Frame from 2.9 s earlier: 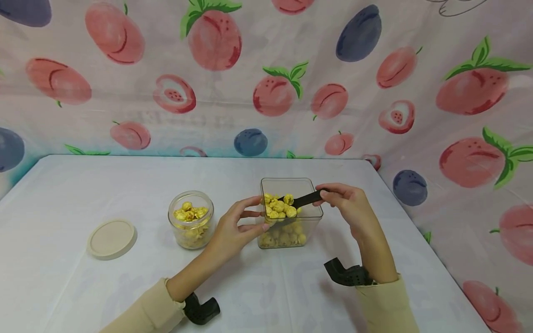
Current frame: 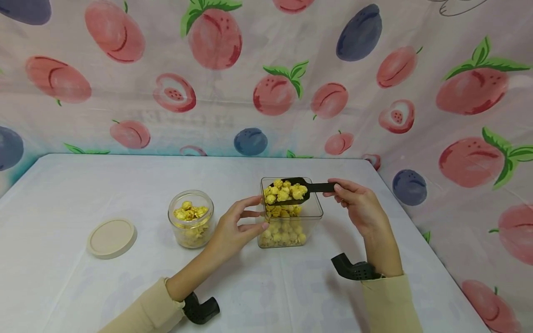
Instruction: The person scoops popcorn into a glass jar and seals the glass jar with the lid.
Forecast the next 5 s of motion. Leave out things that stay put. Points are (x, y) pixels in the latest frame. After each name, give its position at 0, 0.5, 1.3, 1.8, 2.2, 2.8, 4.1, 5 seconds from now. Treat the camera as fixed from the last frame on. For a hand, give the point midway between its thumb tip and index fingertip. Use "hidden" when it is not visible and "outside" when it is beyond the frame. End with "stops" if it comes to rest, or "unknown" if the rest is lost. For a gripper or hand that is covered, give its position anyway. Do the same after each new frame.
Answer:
black plastic scoop: (305, 189) (306, 186) (300, 183) (293, 183) (281, 184) (258, 189) (236, 201) (232, 189)
scoopful of yellow popcorn: (285, 191) (284, 187) (277, 184) (269, 185) (258, 186) (235, 190) (207, 205) (188, 207)
left hand: (266, 209) (266, 210) (250, 199) (227, 191) (203, 192) (191, 204) (188, 209) (188, 209)
right hand: (331, 183) (334, 180) (330, 178) (325, 178) (314, 180) (293, 188) (269, 198) (258, 179)

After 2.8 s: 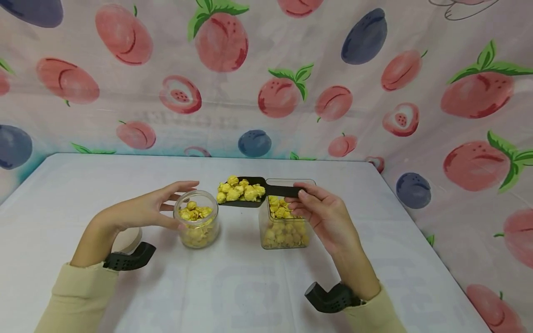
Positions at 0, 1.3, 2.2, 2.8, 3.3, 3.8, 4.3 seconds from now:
black plastic scoop: (263, 190) (241, 202) (237, 189) (226, 194) (218, 198) (252, 179) (292, 167)
scoopful of yellow popcorn: (240, 191) (212, 205) (195, 208) stops
right hand: (297, 189) (274, 200) (263, 180) (248, 187) (244, 189) (283, 172) (329, 157)

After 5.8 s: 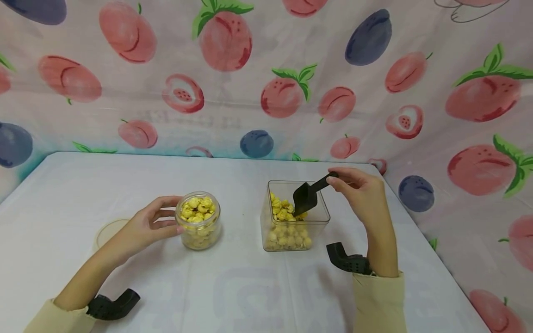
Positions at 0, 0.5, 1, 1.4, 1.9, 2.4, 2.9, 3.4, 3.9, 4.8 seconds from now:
black plastic scoop: (311, 192) (309, 199) (307, 205) stops
right hand: (330, 173) (324, 178) (321, 183) (320, 189) (323, 182) (295, 179) (228, 202) (210, 214) (205, 215) (206, 216)

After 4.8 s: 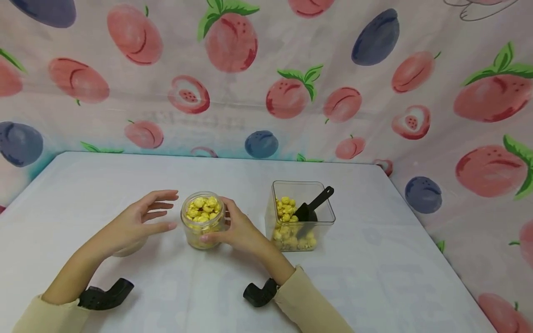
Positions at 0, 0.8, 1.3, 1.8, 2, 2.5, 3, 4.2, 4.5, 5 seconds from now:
round beige jar lid: (127, 246) (127, 246) (126, 236) (128, 236) (133, 230) (154, 214) (166, 204) (207, 204) stops
left hand: (180, 208) (147, 221) (135, 233) (136, 233) (141, 228) (159, 210) (169, 199) (199, 201) (202, 202) (204, 203)

